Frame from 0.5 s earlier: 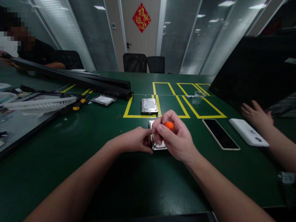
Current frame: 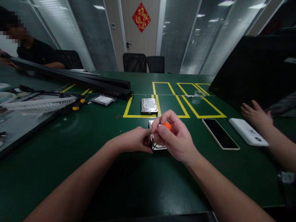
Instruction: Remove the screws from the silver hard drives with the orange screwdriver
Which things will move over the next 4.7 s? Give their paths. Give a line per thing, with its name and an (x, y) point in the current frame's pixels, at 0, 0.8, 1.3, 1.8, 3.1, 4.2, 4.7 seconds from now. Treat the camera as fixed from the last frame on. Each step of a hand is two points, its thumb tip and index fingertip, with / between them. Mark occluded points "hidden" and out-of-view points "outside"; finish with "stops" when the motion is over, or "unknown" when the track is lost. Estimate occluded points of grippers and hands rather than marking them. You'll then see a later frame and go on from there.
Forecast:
orange screwdriver: (166, 128) (165, 129) (165, 129) (164, 128) (175, 135) (170, 143) (179, 136)
left hand: (153, 154)/(154, 144) (153, 154)/(154, 144) (153, 154)/(155, 143) (153, 153)/(153, 144) (124, 130)/(121, 131) (159, 136)/(157, 136) (154, 128)/(151, 129)
right hand: (161, 126)/(162, 126) (161, 128)/(161, 127) (161, 127)/(161, 127) (160, 127)/(161, 126) (171, 151)/(165, 131) (162, 140)/(158, 137) (170, 140)/(168, 141)

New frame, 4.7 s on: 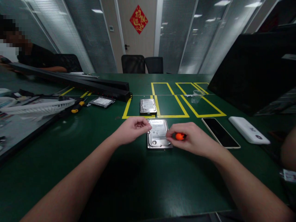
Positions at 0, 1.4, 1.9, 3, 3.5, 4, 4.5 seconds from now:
orange screwdriver: (179, 136) (178, 142) (198, 120) (190, 127) (184, 128) (186, 128) (187, 127)
left hand: (153, 128)/(150, 130) (144, 123)/(140, 126) (142, 138)/(150, 127) (145, 140)/(152, 127) stops
right hand: (169, 141)/(167, 141) (176, 149)/(175, 150) (208, 107)/(197, 118) (197, 114)/(191, 125) (190, 117)/(184, 121) (193, 115)/(181, 123) (193, 114)/(182, 125)

